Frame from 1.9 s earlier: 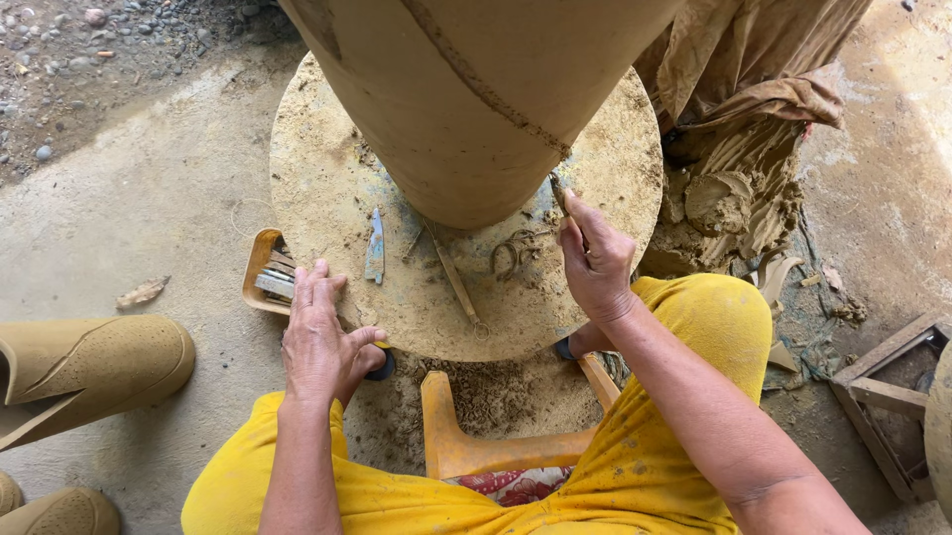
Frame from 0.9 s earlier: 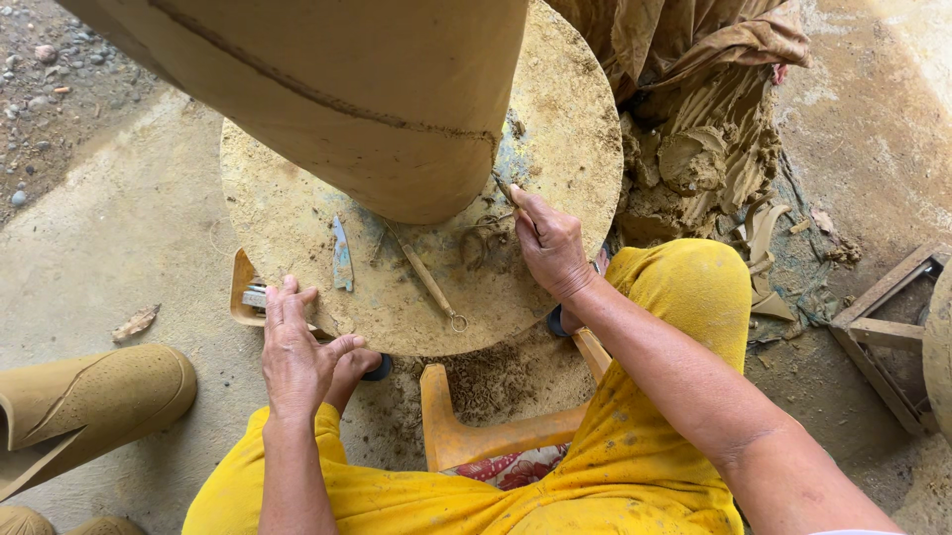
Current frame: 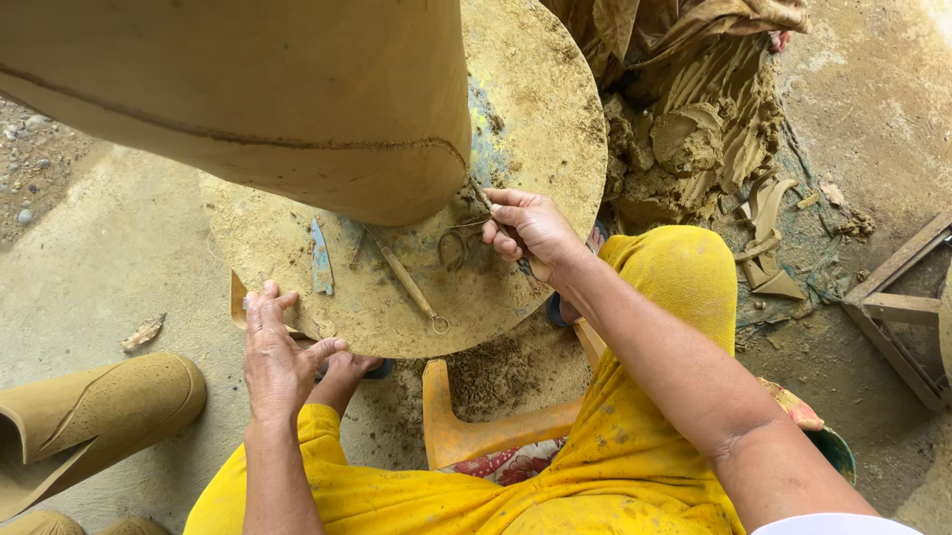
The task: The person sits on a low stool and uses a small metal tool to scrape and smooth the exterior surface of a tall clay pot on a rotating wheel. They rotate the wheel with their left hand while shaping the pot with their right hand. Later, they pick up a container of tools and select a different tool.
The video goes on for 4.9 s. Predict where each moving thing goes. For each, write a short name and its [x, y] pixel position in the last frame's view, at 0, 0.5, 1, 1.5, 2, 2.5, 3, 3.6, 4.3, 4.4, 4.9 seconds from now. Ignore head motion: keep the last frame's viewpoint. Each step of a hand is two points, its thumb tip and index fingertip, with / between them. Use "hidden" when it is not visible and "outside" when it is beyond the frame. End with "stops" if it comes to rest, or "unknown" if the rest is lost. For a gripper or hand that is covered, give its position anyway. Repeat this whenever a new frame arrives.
tall clay pot with V-notch: [283, 86] [283, 86] [283, 86] [283, 86] [283, 86] [283, 86] [283, 86] [283, 86] outside outside outside
round pottery wheel: [402, 166] [402, 166] [402, 166] [402, 166] [402, 166] [402, 166] [402, 166] [402, 166] [380, 209] [377, 210] [370, 208]
thin metal carving tool: [501, 226] [514, 227] [527, 216] [541, 206] [548, 192] [568, 180] [525, 275] [487, 343] [317, 211] [243, 198] hidden
left hand: [343, 347]/[292, 297] [342, 334]/[293, 279] [354, 323]/[305, 267] [365, 315]/[315, 260] [369, 313]/[322, 262] [382, 317]/[321, 260] [399, 322]/[334, 279] [471, 347]/[452, 344] [433, 339]/[354, 292] [444, 340]/[352, 284] [457, 331]/[396, 292]
right hand: [499, 206]/[484, 190] [507, 203]/[493, 189] [522, 193]/[507, 179] [535, 181]/[517, 167] [542, 165]/[518, 149] [568, 154]/[536, 131] [517, 288]/[497, 266] [504, 347]/[492, 335] [354, 244]/[346, 224] [286, 229]/[248, 177] outside

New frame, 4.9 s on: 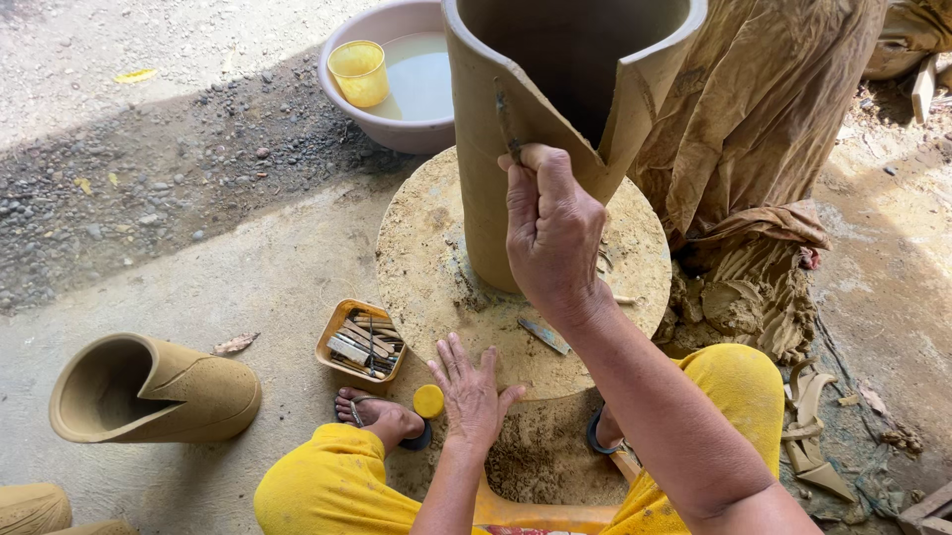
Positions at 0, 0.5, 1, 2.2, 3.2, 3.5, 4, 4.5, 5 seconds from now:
tall clay pot with V-notch: [558, 119] [554, 121] [522, 163] [522, 163] [530, 159] [529, 166] [529, 181] [532, 184] [528, 189]
thin metal carving tool: [512, 141] [525, 143] [558, 138] [513, 150] [523, 205] [525, 224] [528, 252] [531, 265] [532, 282]
left hand: [522, 388]/[487, 346] [540, 391]/[501, 350] [540, 388]/[510, 342] [531, 395]/[506, 349] [528, 399]/[504, 350] [523, 401]/[501, 353] [516, 401]/[496, 353] [506, 400]/[491, 350] [508, 399]/[475, 348]
right hand: [511, 160]/[517, 160] [527, 164]/[532, 162] [557, 147]/[548, 151] [514, 170]/[513, 180] [525, 227]/[522, 237] [525, 243]/[523, 249] [530, 268]/[528, 273] [533, 281]/[531, 286] [534, 294]/[533, 292]

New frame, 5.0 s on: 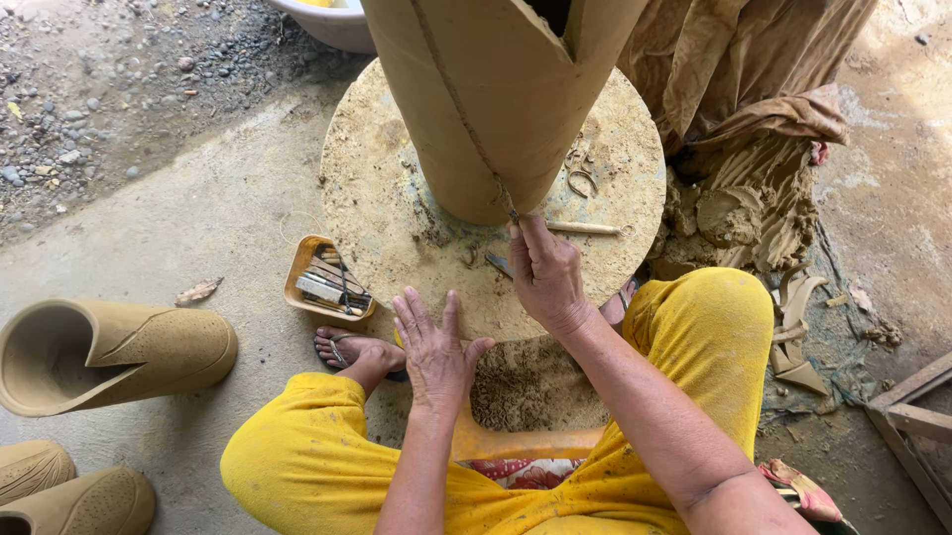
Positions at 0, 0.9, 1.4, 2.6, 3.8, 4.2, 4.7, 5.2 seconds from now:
tall clay pot with V-notch: [498, 89] [484, 79] [491, 70] [454, 78] [454, 81] [456, 91] [459, 97] [462, 117]
round pottery wheel: [492, 190] [481, 164] [484, 149] [439, 148] [423, 150] [425, 159] [449, 168] [475, 190]
thin metal carving tool: [512, 211] [505, 224] [500, 221] [487, 229] [513, 224] [516, 229] [524, 269] [552, 269]
left hand: [491, 339]/[451, 287] [459, 322]/[398, 278] [457, 319]/[390, 282] [412, 302]/[352, 261] [356, 266]/[324, 226] [347, 263]/[319, 224] [356, 274]/[323, 234] [372, 314]/[347, 261]
right hand: [515, 227]/[513, 224] [514, 240]/[513, 241] [509, 236]/[512, 238] [497, 240]/[501, 237] [517, 241]/[523, 239] [534, 239]/[531, 233] [554, 291]/[529, 262] [546, 248]/[542, 220]

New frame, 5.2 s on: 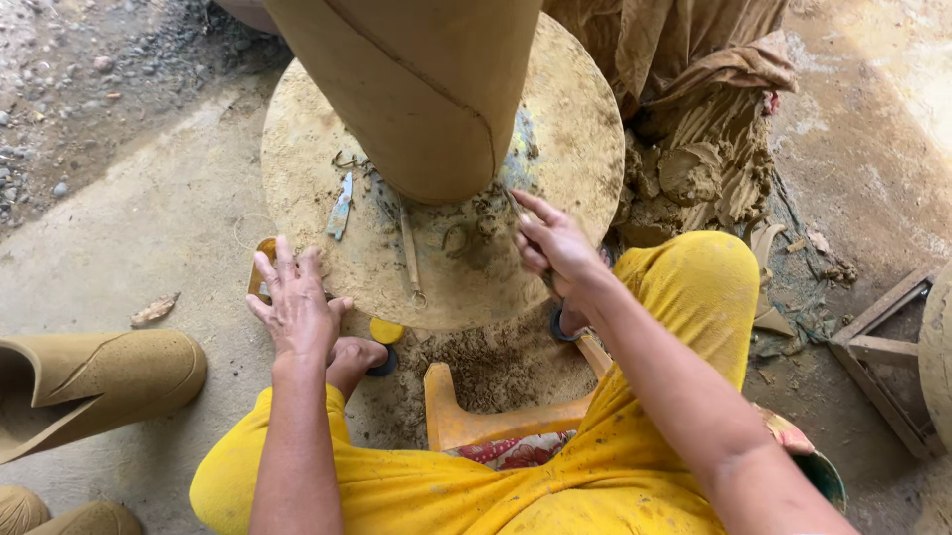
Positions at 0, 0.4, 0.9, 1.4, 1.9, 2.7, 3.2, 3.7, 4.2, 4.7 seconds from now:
tall clay pot with V-notch: [419, 82] [410, 85] [405, 84] [382, 70] [328, 67] [332, 95] [334, 87] [339, 83] [347, 78] [360, 71]
thin metal carving tool: [530, 238] [521, 226] [527, 225] [558, 163] [529, 163] [521, 178] [520, 201] [523, 207] [522, 224] [518, 226]
left hand: [350, 306]/[315, 254] [392, 332]/[343, 260] [447, 325]/[387, 281] [404, 280]/[351, 238] [397, 274]/[350, 235] [378, 263]/[341, 226] [387, 274]/[345, 243] [410, 283]/[363, 258] [441, 295]/[402, 256] [472, 296]/[435, 255]
right hand: [522, 216]/[514, 189] [517, 195]/[512, 172] [518, 199]/[515, 169] [564, 130]/[561, 108] [530, 172]/[527, 144] [521, 189]/[520, 160] [516, 197]/[514, 169] [516, 198]/[513, 168] [516, 203]/[510, 175] [513, 205]/[509, 179]

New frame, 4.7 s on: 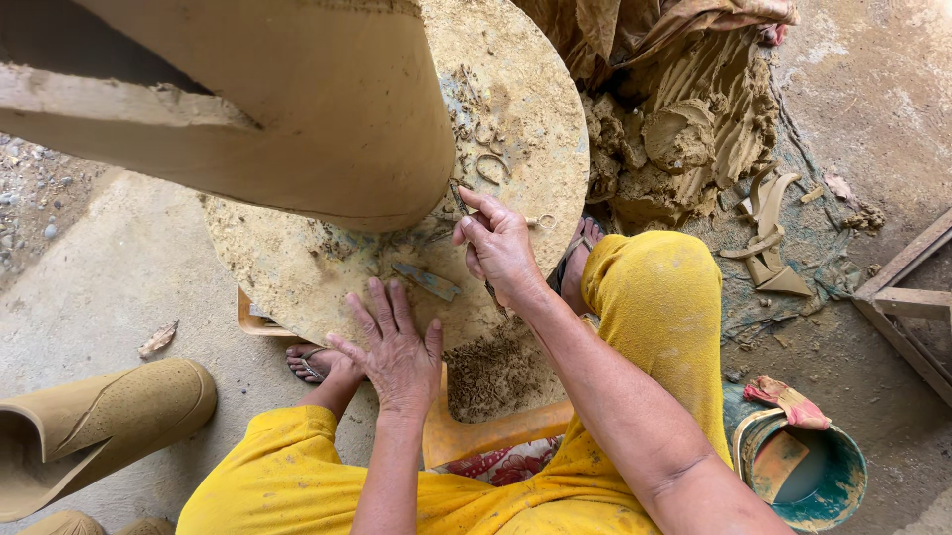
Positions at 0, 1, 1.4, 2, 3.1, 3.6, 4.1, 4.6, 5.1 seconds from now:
tall clay pot with V-notch: [268, 92] [260, 87] [287, 80] [317, 57] [360, 55] [379, 72] [379, 72] [379, 72] [297, 38]
round pottery wheel: [391, 169] [390, 170] [393, 173] [388, 177] [376, 177] [355, 173] [355, 173] [355, 173] [361, 226]
thin metal carving tool: [474, 241] [469, 239] [481, 245] [476, 244] [380, 436] [360, 427] [256, 342] hidden hidden
wooden-handled wire loop tool: [528, 221] [528, 221] [528, 221] [528, 221] [528, 221] [528, 221] [381, 190] [360, 219] hidden
left hand: [437, 320]/[391, 282] [492, 305]/[469, 260] [515, 302]/[475, 261] [538, 284]/[489, 239] [496, 304]/[493, 265] [323, 406]/[332, 390] [222, 319]/[225, 310] [189, 335]/[169, 322] [374, 332]/[305, 358]
right hand: [465, 220]/[459, 188] [459, 218]/[452, 192] [469, 209]/[456, 189] [455, 204]/[439, 184] [412, 451]/[365, 413] [482, 282]/[462, 269] [479, 156]/[474, 133] [474, 171]/[467, 162] [482, 393]/[470, 395]

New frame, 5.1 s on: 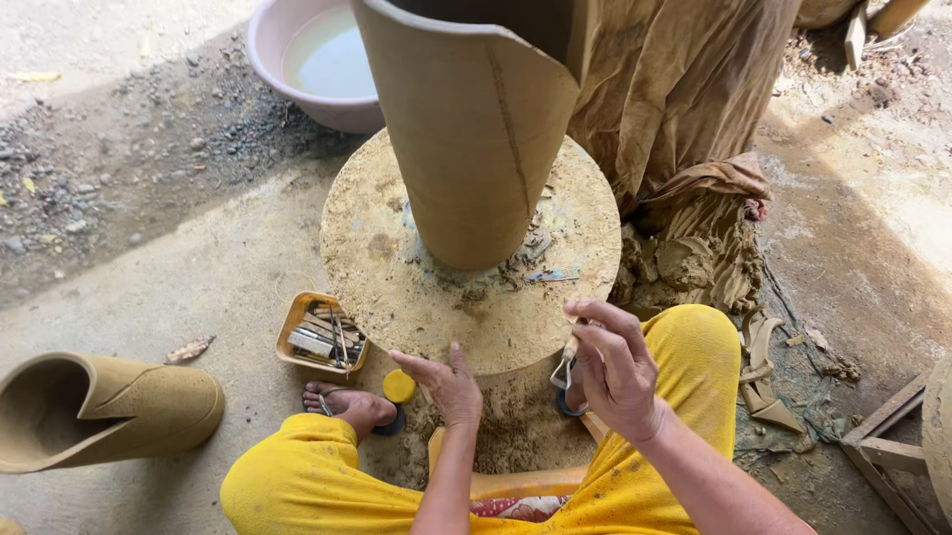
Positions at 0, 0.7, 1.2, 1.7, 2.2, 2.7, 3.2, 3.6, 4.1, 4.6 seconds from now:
tall clay pot with V-notch: [473, 111] [461, 93] [455, 87] [444, 82] [450, 82] [456, 73] [461, 78] [465, 84] [470, 86] [468, 98]
round pottery wheel: [472, 241] [480, 248] [450, 243] [432, 236] [432, 229] [436, 223] [444, 217] [447, 211] [458, 196] [469, 189]
wooden-handled wire loop tool: [573, 342] [660, 267] [525, 93] [510, 80] [525, 87] [541, 108] [544, 126] [547, 145] [550, 166] [543, 186]
left hand: [452, 334]/[384, 349] [401, 328]/[346, 319] [366, 311]/[328, 300] [365, 310]/[326, 299] [364, 311]/[329, 301] [360, 307]/[326, 295] [375, 313]/[336, 311] [363, 311]/[334, 312] [364, 309]/[337, 303] [353, 295]/[330, 284]
right hand: [579, 337]/[575, 329] [660, 269]/[650, 255] [519, 102]/[528, 74] [505, 89]/[513, 69] [525, 93]/[530, 94] [536, 113]/[542, 108] [542, 131]/[549, 122] [543, 151]/[547, 140] [547, 170]/[548, 159] [543, 189]/[547, 180]

